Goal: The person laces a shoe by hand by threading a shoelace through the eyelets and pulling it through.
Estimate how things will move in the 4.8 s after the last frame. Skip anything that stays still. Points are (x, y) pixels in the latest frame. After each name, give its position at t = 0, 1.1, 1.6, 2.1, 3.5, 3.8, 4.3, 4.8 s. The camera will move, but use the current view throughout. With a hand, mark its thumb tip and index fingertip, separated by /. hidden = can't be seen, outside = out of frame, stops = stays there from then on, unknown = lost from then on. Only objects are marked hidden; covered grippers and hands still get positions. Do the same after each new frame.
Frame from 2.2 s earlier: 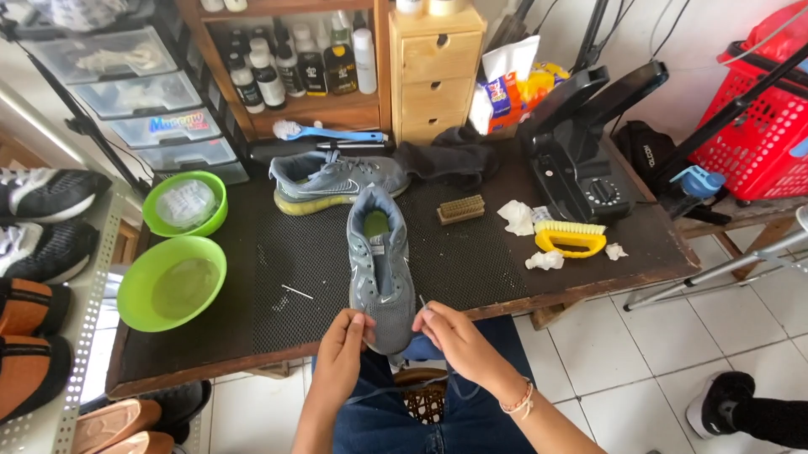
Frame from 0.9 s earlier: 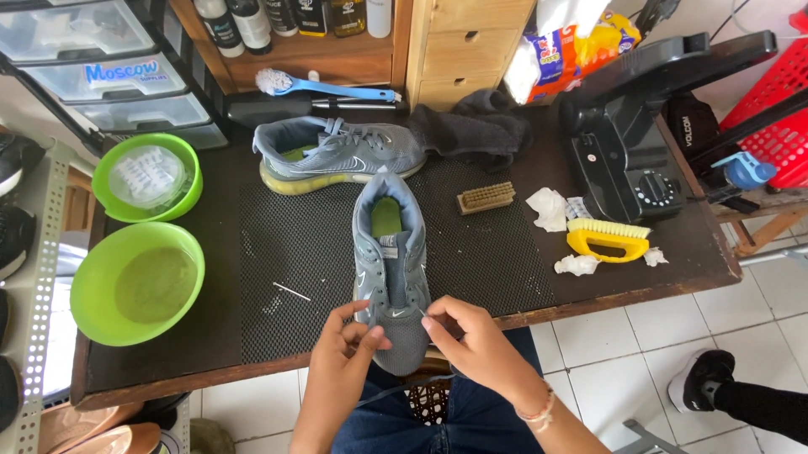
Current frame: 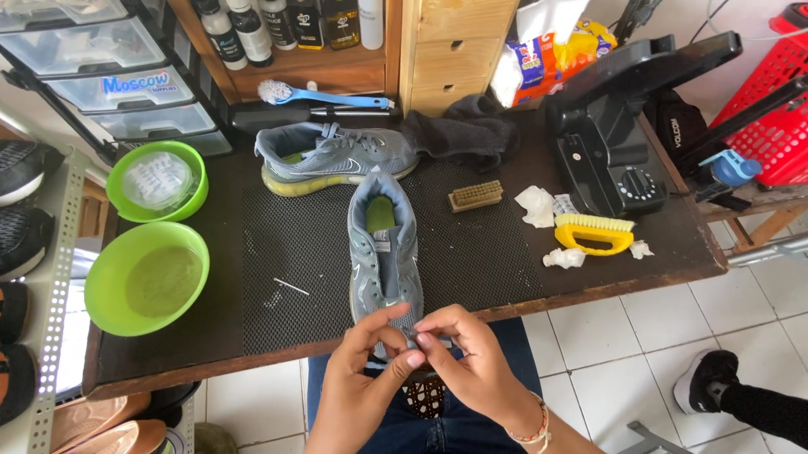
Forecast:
blue-gray flat shoelace: (410, 343) (425, 382) (390, 381) (385, 383) (353, 407) outside outside outside
left hand: (418, 355)/(404, 307) (424, 384)/(426, 374) (313, 344)/(313, 355) (299, 351)/(294, 349) (148, 408)/(102, 406) (418, 435)/outside (411, 435)/outside (298, 447)/(332, 453)
right hand: (423, 338)/(418, 331) (426, 402)/(418, 390) (438, 410)/(415, 418) (433, 417)/(413, 419) (464, 421)/(471, 446) outside outside outside

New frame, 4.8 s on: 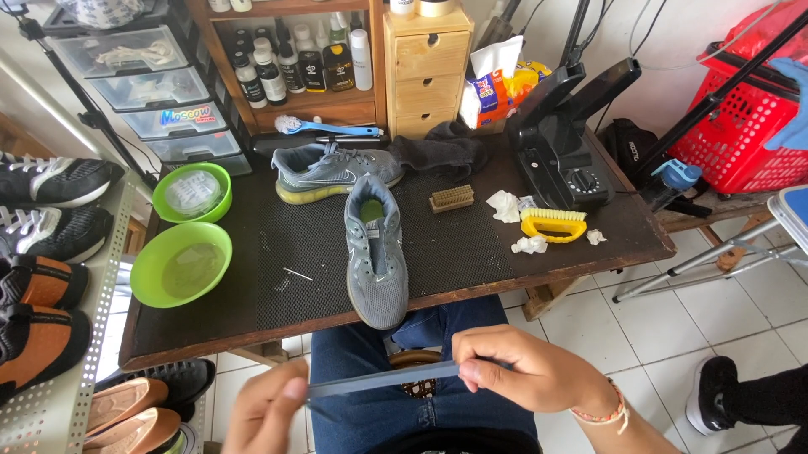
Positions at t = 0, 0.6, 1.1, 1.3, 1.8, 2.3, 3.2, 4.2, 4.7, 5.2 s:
blue-gray flat shoelace: (383, 380) (339, 390) (335, 388) (333, 389) (326, 370) (388, 373) (414, 373) (421, 374) (434, 378) (439, 369)
left hand: (301, 378)/(330, 396) (183, 402)/(215, 416) (197, 402)/(210, 432) (175, 399)/(202, 421) (158, 399)/(195, 418) (354, 382)/(355, 353) (417, 380)/(408, 387) (409, 390)/(411, 396) (433, 400)/(431, 403) (428, 394)/(425, 400)
right hand: (464, 365)/(482, 388) (482, 361)/(492, 392) (483, 366)/(481, 369) (476, 364)/(469, 364) (465, 333)/(456, 335) (446, 354)/(439, 362) (435, 364)/(433, 362) (435, 367)/(433, 358) (443, 377)/(452, 378) (459, 379)/(433, 345)

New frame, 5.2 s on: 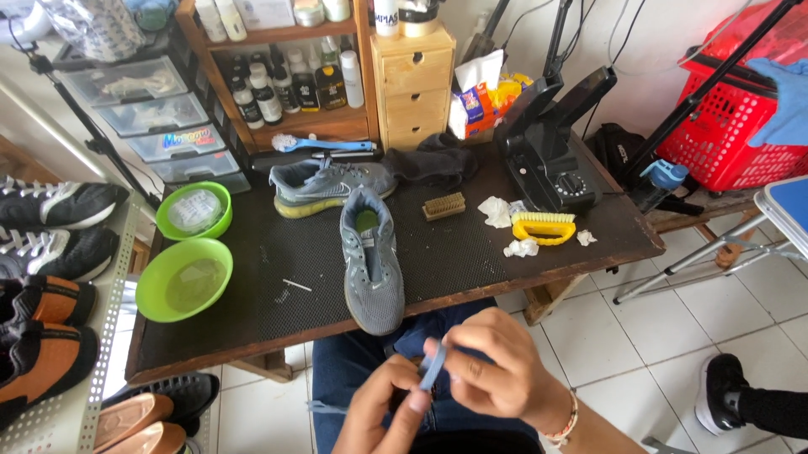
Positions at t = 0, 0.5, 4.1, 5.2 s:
blue-gray flat shoelace: (433, 368) (456, 320) (547, 266) (526, 273)
left hand: (424, 394)/(421, 400) (397, 380)/(405, 396) (361, 382)/(370, 397) (340, 392)/(354, 402)
right hand: (452, 377)/(426, 345) (517, 306)/(515, 266) (735, 190)/(718, 168) (693, 186)/(686, 165)

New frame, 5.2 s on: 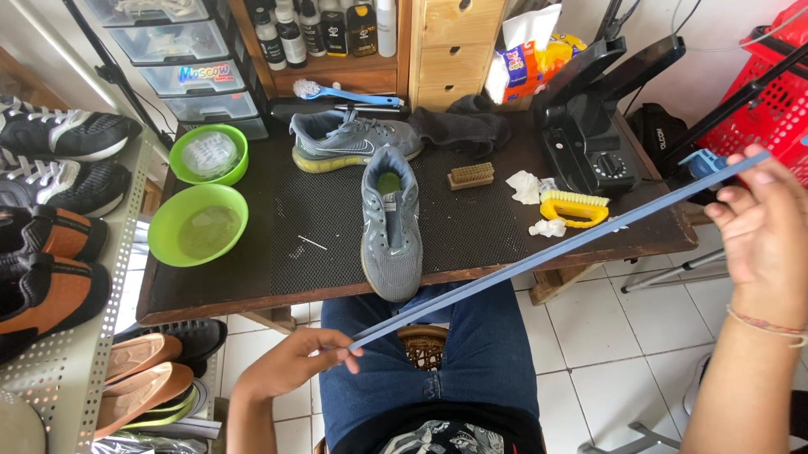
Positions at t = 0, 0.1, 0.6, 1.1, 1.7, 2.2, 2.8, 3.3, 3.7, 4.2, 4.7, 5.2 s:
blue-gray flat shoelace: (555, 251) (548, 254) (460, 299) (431, 328) (418, 331) (408, 335) (440, 347) (436, 316) (462, 338) (439, 313) (441, 327) (434, 328)
left hand: (350, 351)/(362, 361) (341, 354)/(353, 366) (277, 366)/(280, 393) (318, 346)/(319, 373) (329, 352)/(339, 372) (406, 333)/(405, 369) (395, 348)/(435, 331) (317, 328)/(333, 323) (222, 341)/(234, 326) (132, 320)/(135, 349) (118, 320)/(167, 316) (312, 278)/(326, 306)
right hand: (753, 176)/(749, 152) (734, 178)/(736, 165) (647, 237)/(651, 232) (549, 303)/(545, 303) (524, 314)/(534, 308) (418, 353)/(411, 341) (452, 331)/(446, 319) (555, 276)/(551, 258) (672, 247)/(665, 244) (756, 231)/(748, 235) (767, 236)/(771, 239) (522, 254)/(516, 253)

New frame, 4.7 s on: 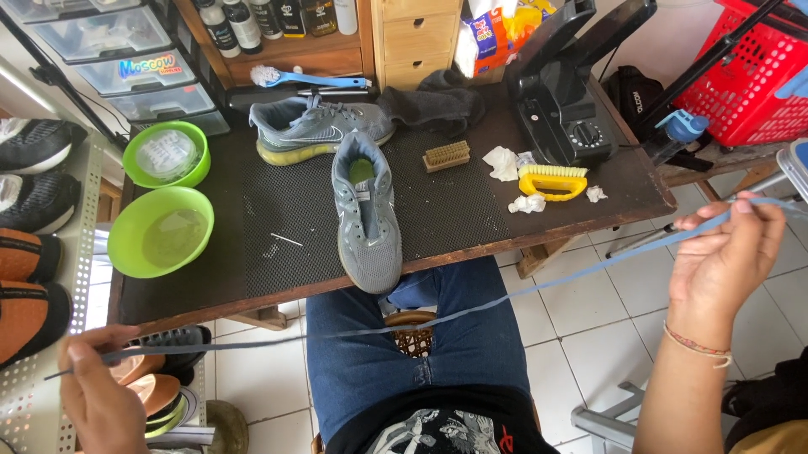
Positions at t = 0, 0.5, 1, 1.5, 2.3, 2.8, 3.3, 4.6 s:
blue-gray flat shoelace: (417, 327) (411, 326) (398, 336) (397, 334) (395, 325) (397, 319) stops
left hand: (70, 352)/(129, 340) (279, 286)/(298, 313) (364, 276)/(385, 286) (367, 267)/(385, 270) (377, 277)/(399, 269) (388, 280)/(397, 274) (388, 283)/(394, 283) (371, 230)/(367, 235)
right hand: (740, 204)/(744, 207) (497, 242)/(491, 240) (409, 276)/(404, 277) (395, 278)/(393, 276) (382, 288)/(379, 279) (386, 286)/(388, 289) (380, 287)/(394, 289) (393, 246)/(393, 232)

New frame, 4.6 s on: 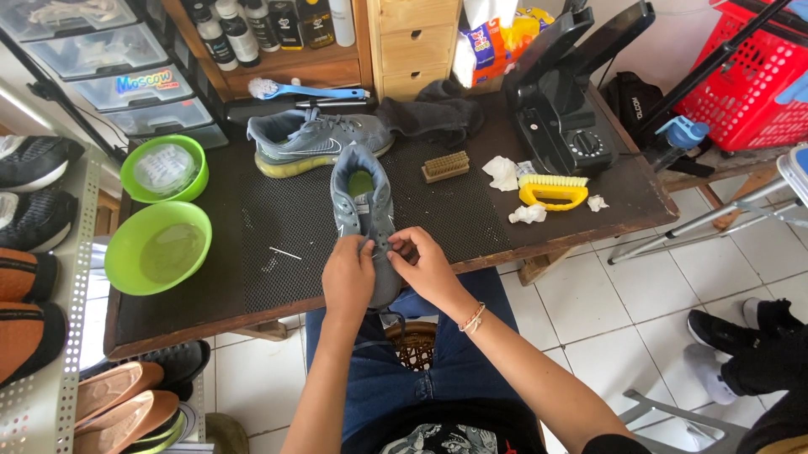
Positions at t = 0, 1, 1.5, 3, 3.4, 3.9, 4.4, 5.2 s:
blue-gray flat shoelace: (399, 330) (386, 341) (386, 341) (401, 329) (402, 331) (403, 328) (402, 328) (389, 339)

